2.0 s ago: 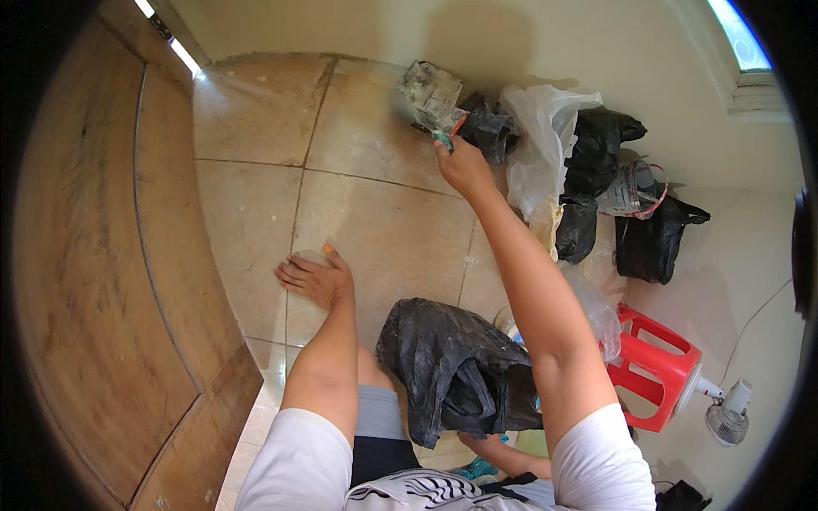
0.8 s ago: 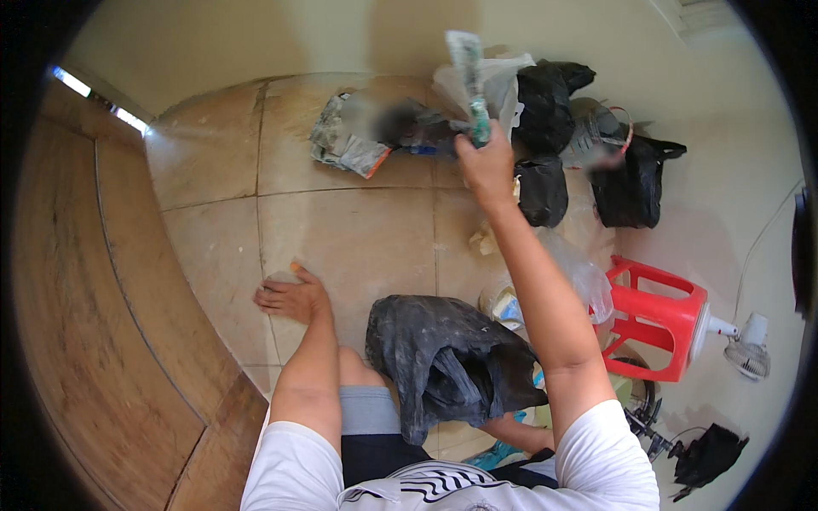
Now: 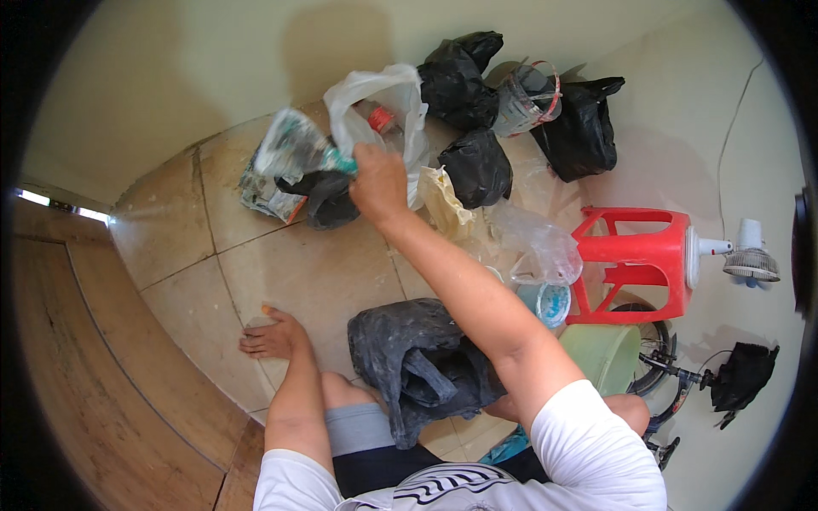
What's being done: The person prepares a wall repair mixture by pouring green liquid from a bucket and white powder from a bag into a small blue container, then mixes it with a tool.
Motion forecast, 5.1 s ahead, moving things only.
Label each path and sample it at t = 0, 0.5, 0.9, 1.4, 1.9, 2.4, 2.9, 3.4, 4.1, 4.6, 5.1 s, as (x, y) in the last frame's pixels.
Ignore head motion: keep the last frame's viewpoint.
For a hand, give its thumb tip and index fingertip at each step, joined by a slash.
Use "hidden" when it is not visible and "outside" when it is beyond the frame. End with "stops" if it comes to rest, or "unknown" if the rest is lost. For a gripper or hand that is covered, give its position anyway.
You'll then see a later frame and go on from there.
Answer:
wide putty knife with teal handle: (311, 151) (344, 105) (469, 148) (584, 65) (541, 89) (461, 60) (389, 109) (372, 119) (547, 90) (522, 93) (495, 119)
white plastic bag holding a bottle: (380, 121) (358, 135) (362, 142) (362, 142) (362, 142) (362, 142) (352, 148) (355, 155) (367, 152) stops
small black plastic bag: (477, 167) (477, 167) (481, 168) (529, 127) (517, 166) stops
medium black plastic bag: (458, 79) (458, 79) (458, 79) (458, 79) (458, 79) (454, 86) (453, 115) stops
small grey bucket with red markings: (525, 98) (525, 98) (525, 98) (525, 98) (525, 98) (525, 98) (525, 98) (525, 98) (525, 99) (531, 100) (529, 116)
right hand: (358, 174)/(360, 160) (365, 146)/(381, 129) (474, 182)/(489, 176) (571, 99)/(581, 102) (550, 129)/(561, 125) (460, 89)/(478, 80) (402, 140)/(410, 125) (394, 154)/(405, 134) (538, 98)/(536, 102) (522, 117)/(531, 110) (500, 147)/(510, 140)

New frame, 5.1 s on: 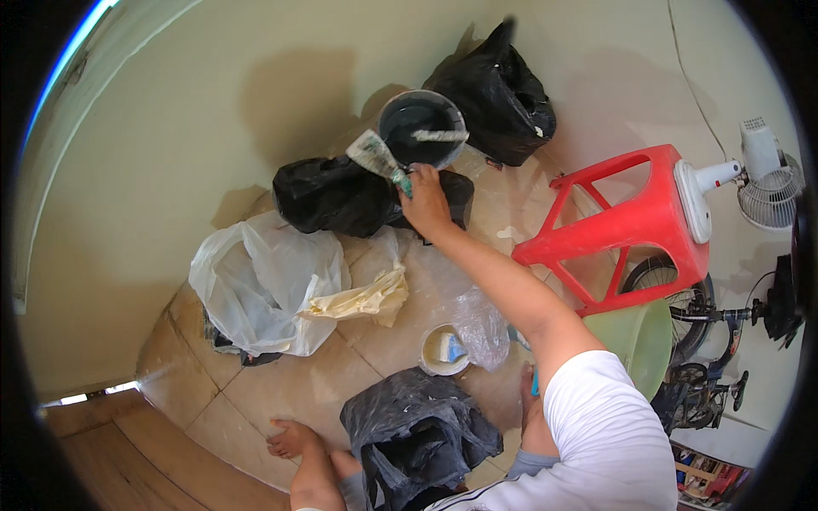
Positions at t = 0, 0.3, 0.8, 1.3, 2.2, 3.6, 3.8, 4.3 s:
wide putty knife with teal handle: (382, 162) (376, 175) (411, 125) (459, 179) (600, 327) (559, 338) (557, 367) (540, 433)
left hand: (272, 422)/(268, 443) (271, 422)/(268, 442) (273, 420)/(268, 440) (274, 416)/(270, 439) (264, 406)/(262, 431) (370, 481)/(339, 468) (404, 465)/(345, 463) (386, 460)/(368, 461)
right hand: (402, 188)/(410, 174) (399, 200)/(406, 181) (423, 152)/(429, 138) (472, 208)/(486, 196) (607, 355)/(611, 340) (576, 362)/(574, 342) (576, 391)/(574, 371) (572, 442)/(566, 428)

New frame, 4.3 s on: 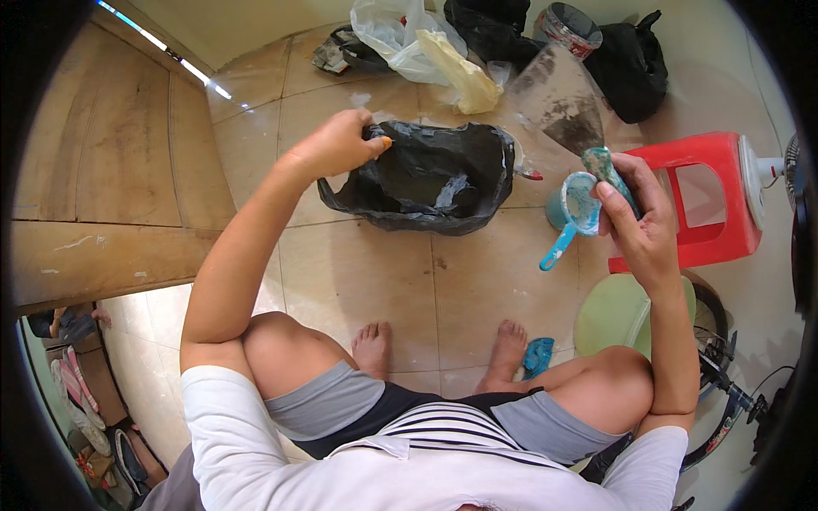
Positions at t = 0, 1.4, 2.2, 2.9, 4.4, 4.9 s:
wide putty knife with teal handle: (575, 121) (443, 181) (434, 187) (427, 192) (420, 183) (419, 185)
large dark plastic bag of powder: (426, 175) (415, 190) (418, 193) (418, 195) (433, 198) (433, 197)
left hand: (388, 143)/(369, 144) (373, 158)/(378, 161) (370, 156)/(377, 158) (367, 160)/(375, 160) (381, 169)/(379, 147) (379, 160)/(376, 141)
right hand: (603, 190)/(600, 165) (448, 181)/(462, 175) (429, 191)/(435, 180) (423, 192)/(428, 184) (452, 193)/(455, 187) (455, 196)/(456, 190)

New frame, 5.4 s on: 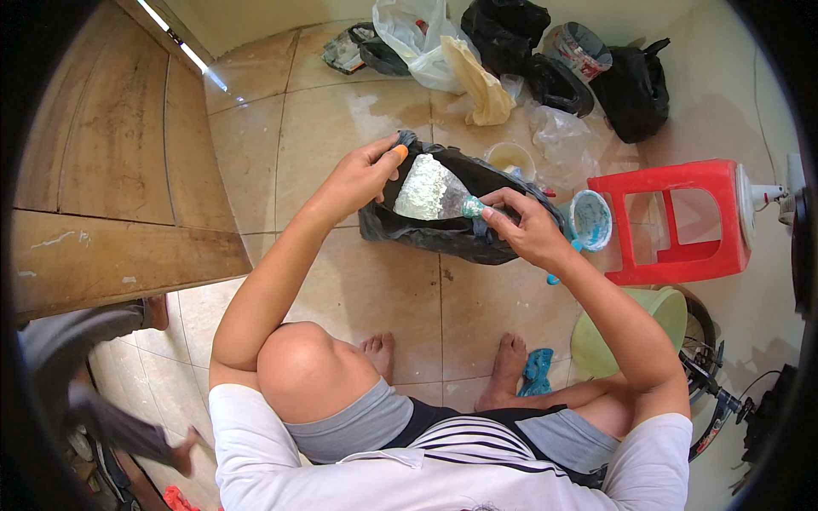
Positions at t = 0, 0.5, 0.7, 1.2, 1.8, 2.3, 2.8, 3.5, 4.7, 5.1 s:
wide putty knife with teal handle: (445, 195) (473, 184) (498, 175) (602, 185) (614, 228) (608, 230) (603, 232) (608, 233) (458, 193) (425, 177)
large dark plastic bag of powder: (450, 208) (441, 203) (443, 200) (449, 201) (446, 202) (445, 202) (443, 202) (440, 201) (438, 199) (427, 199)
left hand: (403, 150)/(397, 141) (394, 129)/(398, 158) (392, 128)/(396, 155) (380, 133)/(385, 158) (374, 137)/(380, 162) (373, 139)/(379, 163) (366, 141)/(373, 165) (367, 142)/(372, 165) (398, 140)/(402, 149) (401, 144)/(404, 145)
right hand: (486, 214)/(482, 208) (520, 209)/(512, 201) (550, 205)/(540, 196) (639, 226)/(629, 219) (631, 257)/(626, 255) (616, 259)/(614, 257) (607, 261)/(609, 260) (610, 262)/(616, 259) (517, 220)/(514, 209) (440, 192)/(440, 193)

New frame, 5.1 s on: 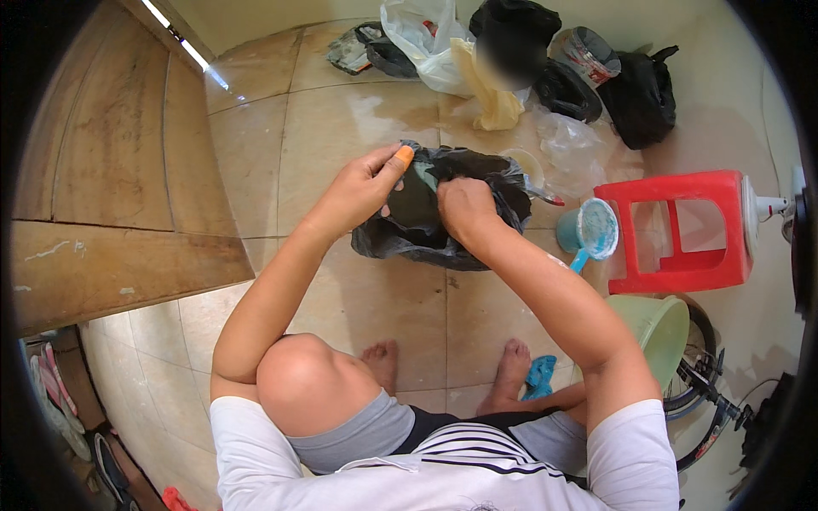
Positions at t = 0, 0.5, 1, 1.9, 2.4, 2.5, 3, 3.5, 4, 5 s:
wide putty knife with teal handle: (431, 183) (439, 189) (433, 198) (433, 197) (446, 195) (448, 196) (510, 190) (622, 218) (618, 239) (617, 235)
large dark plastic bag of powder: (435, 208) (433, 209) (444, 214) (451, 212) (455, 214) (454, 213) (447, 211) (452, 210) stops
left hand: (410, 152)/(411, 151) (408, 155)/(409, 153) (415, 155)/(412, 155) (417, 154)/(412, 153) (406, 142)/(406, 164) (402, 139)/(403, 168) (391, 136)/(396, 176) (387, 148)/(391, 165) (391, 153)/(393, 155) (390, 153)/(385, 157)
right hand: (446, 199)/(446, 200) (457, 197)/(464, 196) (434, 207)/(443, 201) (463, 202)/(463, 197) (486, 206)/(484, 204) (492, 208)/(489, 207) (567, 217)/(558, 211) (649, 256)/(643, 249) (628, 265)/(630, 264) (626, 261)/(631, 254)

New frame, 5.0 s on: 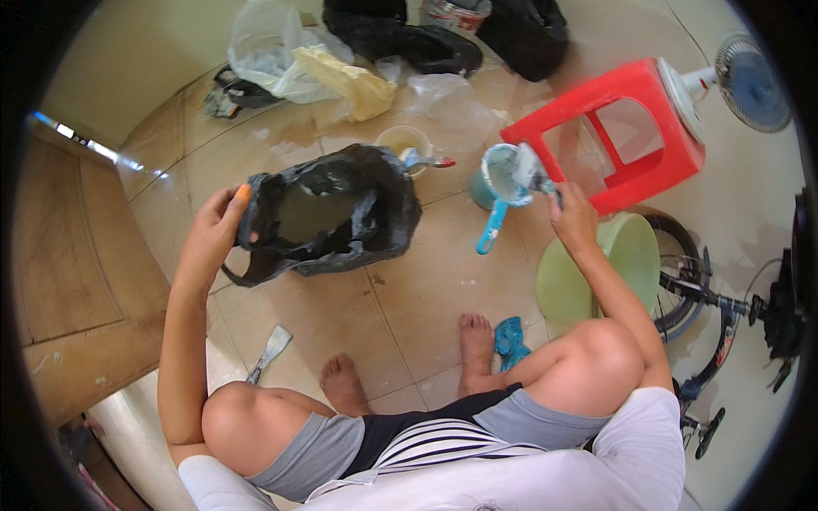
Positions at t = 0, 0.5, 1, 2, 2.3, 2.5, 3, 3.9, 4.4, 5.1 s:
wide putty knife with teal handle: (536, 174) (446, 106) (309, 202) (320, 210) (319, 209) (313, 209) (317, 210) (547, 163) (522, 180) (522, 174)
left hand: (246, 190)/(253, 192) (265, 188)/(253, 166) (266, 190)/(262, 160) (264, 191)/(262, 157) (266, 187)/(263, 153) (262, 190)/(259, 154) (260, 188)/(257, 155) (253, 191)/(250, 160) stops
right hand: (554, 197)/(558, 188) (518, 147)/(510, 127) (335, 208)/(336, 205) (343, 209)/(347, 201) (347, 207)/(351, 200) (344, 205)/(349, 202) (360, 205)/(362, 205) (579, 192)/(574, 188) (541, 201)/(545, 191) (547, 196)/(551, 189)

